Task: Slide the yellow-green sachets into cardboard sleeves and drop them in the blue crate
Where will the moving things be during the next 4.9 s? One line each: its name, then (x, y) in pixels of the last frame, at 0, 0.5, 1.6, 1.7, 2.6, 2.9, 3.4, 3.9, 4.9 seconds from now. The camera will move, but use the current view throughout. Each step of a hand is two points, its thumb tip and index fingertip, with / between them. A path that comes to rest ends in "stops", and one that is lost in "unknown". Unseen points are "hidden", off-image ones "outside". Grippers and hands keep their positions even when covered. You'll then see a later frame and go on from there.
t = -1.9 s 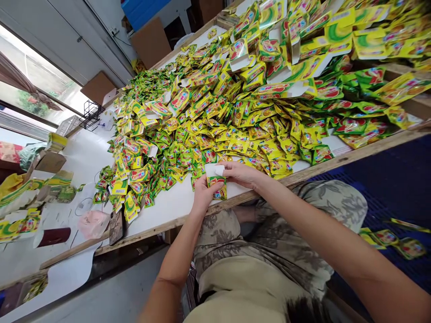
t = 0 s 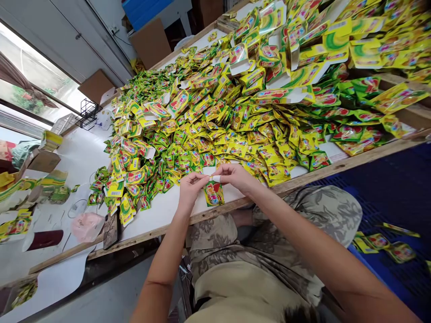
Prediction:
yellow-green cardboard sleeve: (214, 192) (213, 195) (392, 211) (391, 212) (388, 223) stops
bunch of yellow-green sachets: hidden hidden hidden hidden hidden (233, 172) (221, 180) (221, 182) (221, 187)
left hand: (211, 178)/(208, 179) (207, 189)/(204, 188) (211, 183)/(206, 173) (201, 178)/(198, 170) (211, 162)/(205, 156) (208, 170)/(202, 163) (226, 185)/(220, 183) (220, 183)/(212, 181) (223, 186)/(213, 184)
right hand: (212, 180)/(214, 178) (212, 188)/(209, 187) (345, 171)/(332, 170) unknown

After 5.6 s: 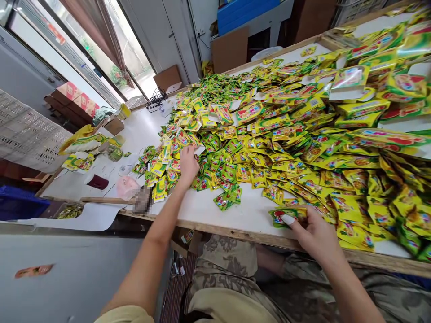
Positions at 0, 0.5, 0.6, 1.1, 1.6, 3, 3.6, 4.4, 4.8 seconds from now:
bunch of yellow-green sachets: (288, 216) (293, 214) (300, 211) (288, 201) (274, 198) (268, 203) stops
yellow-green cardboard sleeve: (193, 146) (215, 144) (238, 171) (273, 212) (271, 208) (268, 214) (270, 217) (270, 213) (269, 214)
left hand: (196, 158)/(201, 149) (217, 156)/(213, 142) (241, 179)/(234, 163) (282, 222)/(270, 203) (282, 219)/(266, 200) (280, 215)/(268, 204) (283, 220)/(270, 211) (281, 216)/(270, 208) (282, 216)/(270, 206)
right hand: (284, 215)/(289, 215) (288, 210)/(294, 207) (296, 208)/(303, 203) (297, 205)/(290, 200) (280, 195)/(267, 187) (281, 200)/(269, 200) (283, 206)/(269, 205) (284, 202)/(272, 197) (281, 202)/(267, 200)

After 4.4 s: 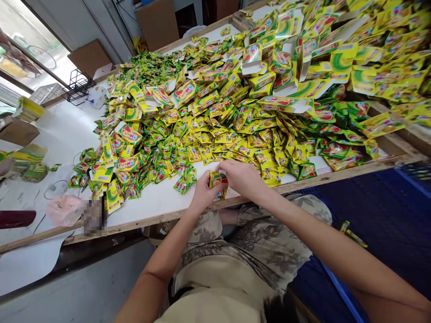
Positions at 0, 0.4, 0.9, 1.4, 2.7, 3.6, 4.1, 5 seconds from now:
left hand: (226, 183)/(218, 180) (227, 184)/(218, 178) (226, 184)/(217, 173) (209, 172)/(219, 173) (213, 179)/(210, 175) (212, 178)/(210, 176) (214, 183)/(213, 180) (216, 185)/(221, 179)
right hand: (227, 171)/(218, 170) (225, 172)/(215, 173) (229, 170)/(224, 166) (222, 179)/(221, 174) (216, 180)/(216, 176) (220, 177)/(218, 176) (219, 182)/(217, 179) (212, 189)/(211, 166)

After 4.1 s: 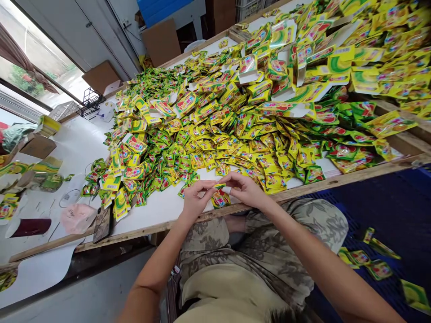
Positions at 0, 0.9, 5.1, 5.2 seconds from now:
left hand: (216, 190)/(216, 186) (219, 191)/(223, 185) (284, 206)/(296, 208) (266, 205)/(286, 201)
right hand: (222, 189)/(220, 185) (216, 195)/(213, 173) outside outside/(373, 298)

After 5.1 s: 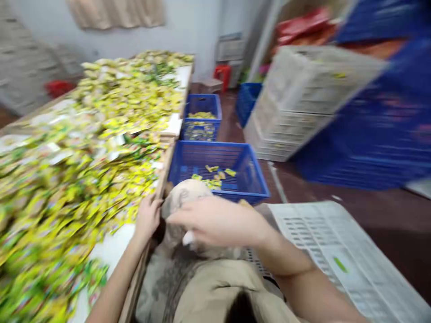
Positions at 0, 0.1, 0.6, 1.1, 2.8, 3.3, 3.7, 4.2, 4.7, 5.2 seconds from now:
bunch of yellow-green sachets: hidden hidden hidden hidden hidden hidden hidden hidden (73, 246) (51, 280)
left hand: (158, 207)/(163, 202) (154, 218)/(158, 204) (147, 247)/(141, 238) (147, 247)/(141, 238) (156, 253)/(149, 250) (157, 250)/(149, 248) outside (68, 284)/(62, 277) (17, 306)/(19, 310) (47, 280)/(48, 275)
right hand: (191, 231)/(175, 229) (193, 209)/(180, 207) (171, 171)/(168, 170) (158, 171)/(162, 176) unknown

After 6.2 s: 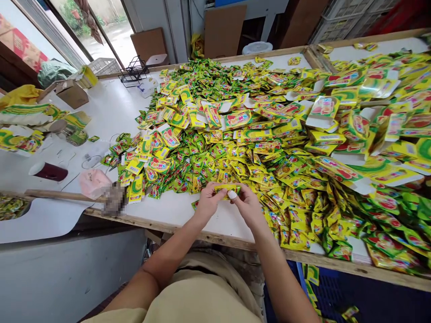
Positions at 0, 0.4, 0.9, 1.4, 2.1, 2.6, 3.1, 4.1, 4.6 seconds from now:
bunch of yellow-green sachets: (226, 190) (225, 191) (233, 197) (226, 209) (263, 198) (270, 194) (254, 201) (245, 202) (240, 205)
yellow-green cardboard sleeve: hidden hidden hidden (157, 165) (231, 201) (234, 202) (234, 206) (234, 219) (233, 219)
left hand: (229, 189)/(229, 190) (228, 189)/(227, 184) (220, 189)/(226, 186) (168, 162)/(149, 158) (225, 201)/(228, 190) (235, 218)/(234, 191) (230, 216)/(239, 193) (243, 214)/(235, 195) (239, 212)/(232, 195)
right hand: (229, 191)/(230, 190) (236, 187)/(234, 196) (227, 200)/(235, 196) (223, 212)/(225, 210) (263, 198)/(268, 188) (268, 193)/(272, 184) (253, 203)/(255, 197) (249, 203)/(247, 199) (244, 202)/(240, 200)

